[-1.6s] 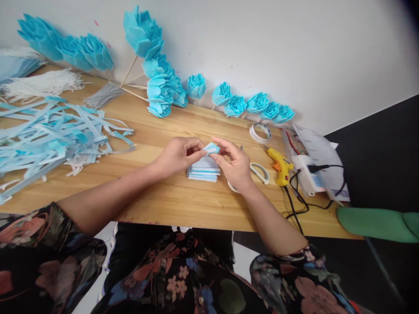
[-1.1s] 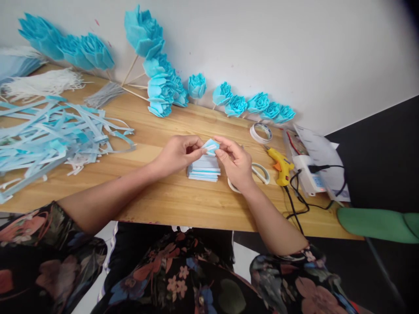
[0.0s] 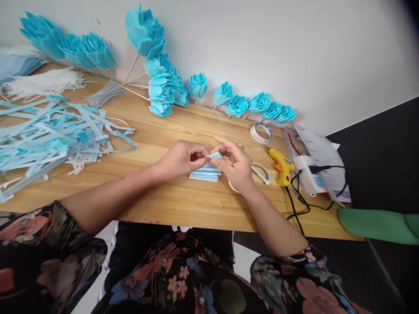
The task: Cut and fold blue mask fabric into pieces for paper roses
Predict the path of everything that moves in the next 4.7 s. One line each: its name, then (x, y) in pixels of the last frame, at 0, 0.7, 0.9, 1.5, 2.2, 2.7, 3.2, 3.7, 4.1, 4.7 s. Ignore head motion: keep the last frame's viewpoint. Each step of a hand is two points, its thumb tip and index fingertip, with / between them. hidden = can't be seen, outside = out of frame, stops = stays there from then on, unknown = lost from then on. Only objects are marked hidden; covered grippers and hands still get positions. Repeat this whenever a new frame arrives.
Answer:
small folded blue fabric petal: (215, 156) (213, 147) (212, 143) (195, 126) (192, 118) stops
left hand: (209, 160)/(205, 165) (210, 152)/(203, 156) (210, 147)/(201, 152) (189, 130)/(186, 133) (186, 122)/(183, 123) (190, 121)/(192, 120) (213, 154)/(218, 154) (208, 152)/(214, 152) stops
right hand: (211, 158)/(213, 138) (212, 154)/(213, 138) (212, 154)/(212, 138) (231, 142)/(227, 129) (233, 142)/(223, 131) (216, 155)/(213, 154) (208, 174)/(210, 168) (210, 166)/(210, 166) stops

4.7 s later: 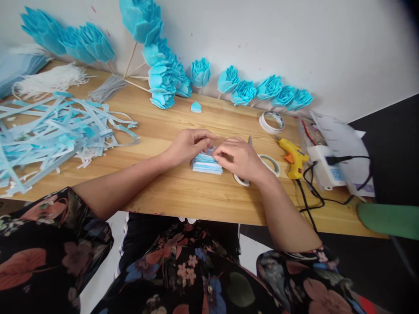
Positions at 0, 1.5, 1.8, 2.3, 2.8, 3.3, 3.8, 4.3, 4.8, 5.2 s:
white and blue pleated mask fabric piece: (208, 155) (211, 129) (211, 131) (212, 130) (212, 130) (214, 137) (214, 134) (219, 131) (211, 133) (208, 129)
left hand: (211, 142)/(217, 141) (210, 127)/(212, 120) (211, 128)/(213, 119) (212, 128)/(214, 120) (212, 129)/(215, 118) (216, 138)/(217, 123) (216, 145)/(219, 116) (217, 134)/(220, 110) (216, 130)/(220, 139) (214, 127)/(216, 137)
right hand: (215, 156)/(216, 160) (228, 139)/(223, 131) (224, 143)/(220, 137) (226, 138)/(223, 136) (225, 142)/(220, 138) (225, 139)/(225, 139) (223, 140)/(226, 121) (222, 143)/(231, 112) (223, 145)/(226, 115) (222, 146)/(211, 135)

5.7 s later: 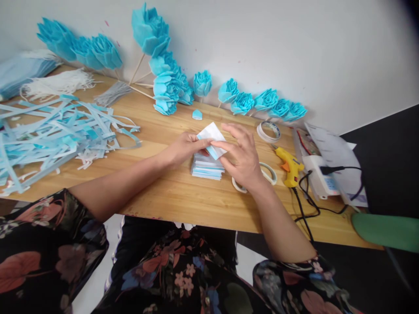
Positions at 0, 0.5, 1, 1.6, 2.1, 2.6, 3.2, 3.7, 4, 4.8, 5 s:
white and blue pleated mask fabric piece: (212, 140) (214, 140) (214, 139) (225, 139) (223, 140) (223, 143) (220, 150) (221, 150) (221, 135) stops
left hand: (216, 140)/(215, 153) (216, 146)/(212, 156) (218, 147)/(214, 156) (220, 147)/(216, 150) (218, 147)/(213, 150) (221, 145)/(209, 156) (222, 150)/(211, 161) (220, 149)/(207, 162) (217, 136)/(202, 153) (222, 139)/(215, 144) (223, 141)/(218, 148)
right hand: (220, 153)/(209, 147) (217, 153)/(212, 155) (219, 150)/(220, 150) (220, 151)/(222, 131) (219, 151)/(220, 133) (217, 152)/(219, 136) (220, 148)/(218, 149) (221, 148)/(219, 150) (236, 138)/(235, 128) (222, 150)/(227, 138) (228, 147)/(227, 146)

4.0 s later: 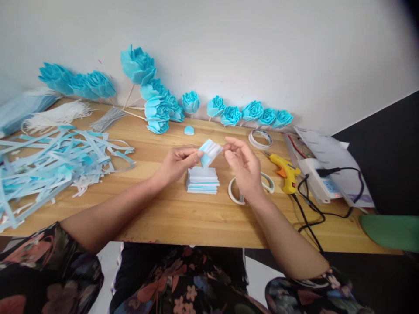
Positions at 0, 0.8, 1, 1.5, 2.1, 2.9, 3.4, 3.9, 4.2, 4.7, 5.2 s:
white and blue pleated mask fabric piece: (210, 152) (207, 150) (210, 151) (207, 151) (206, 151) (209, 152) (216, 151) (213, 159) (213, 166) (211, 167) (205, 167)
left hand: (206, 153)/(193, 170) (210, 156)/(205, 160) (211, 158)/(209, 164) (210, 156)/(206, 171) (208, 157)/(204, 169) (212, 165)/(209, 170) (210, 160)/(207, 169) (210, 160)/(206, 167) (212, 166)/(207, 172) (210, 163)/(207, 172) (206, 158)/(205, 167)
right hand: (225, 153)/(223, 143) (213, 166)/(215, 154) (218, 163)/(216, 162) (217, 163)/(209, 162) (213, 163)/(210, 165) (215, 160)/(219, 142) (208, 164)/(213, 148) (210, 164)/(212, 148) (214, 161)/(214, 157) (214, 162)/(215, 156) (217, 165)/(210, 167)

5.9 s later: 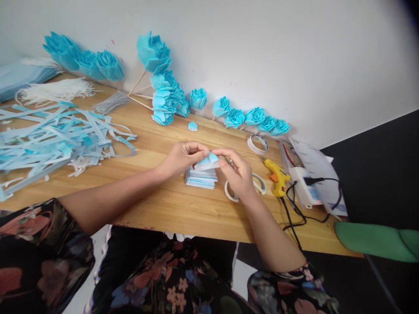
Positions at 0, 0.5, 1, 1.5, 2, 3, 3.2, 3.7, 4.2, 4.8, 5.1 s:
white and blue pleated mask fabric piece: (208, 160) (209, 159) (213, 161) (225, 154) (224, 154) (217, 149) (218, 151) (217, 152) (218, 152) (219, 163) (218, 162)
left hand: (211, 154)/(209, 157) (218, 154)/(209, 158) (221, 154)/(210, 158) (224, 155)/(212, 159) (225, 160)/(212, 166) (219, 151)/(206, 162) (221, 153)/(208, 163) (223, 158)/(207, 167) (225, 160)/(209, 166) (228, 170)/(212, 171) (227, 164)/(212, 167)
right hand: (219, 160)/(211, 154) (216, 157)/(212, 166) (219, 155)/(215, 163) (222, 155)/(223, 162) (225, 152)/(225, 162) (229, 154)/(224, 143) (223, 160)/(218, 155) (220, 159)/(219, 155) (221, 157)/(218, 141) (221, 160)/(218, 160) (225, 158)/(213, 159)

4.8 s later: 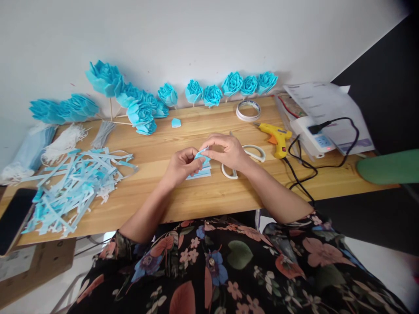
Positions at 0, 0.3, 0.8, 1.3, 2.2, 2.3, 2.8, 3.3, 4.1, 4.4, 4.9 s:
white and blue pleated mask fabric piece: (201, 155) (199, 155) (199, 153) (196, 147) (194, 148) (194, 148) (192, 147) (195, 149) stops
left hand: (209, 160)/(199, 164) (205, 156)/(198, 160) (202, 152)/(198, 158) (200, 148)/(195, 155) (197, 146)/(193, 153) (197, 145)/(193, 153) (195, 144)/(192, 153) (200, 147)/(196, 154) (203, 149)/(198, 157) (199, 147)/(196, 153) (198, 145)/(195, 153)
right hand: (201, 153)/(200, 152) (204, 150)/(195, 154) (205, 146)/(194, 143) (204, 144)/(202, 144) (202, 149)/(202, 152) (203, 148)/(201, 149) (205, 145)/(198, 136) (202, 149)/(205, 150) stops

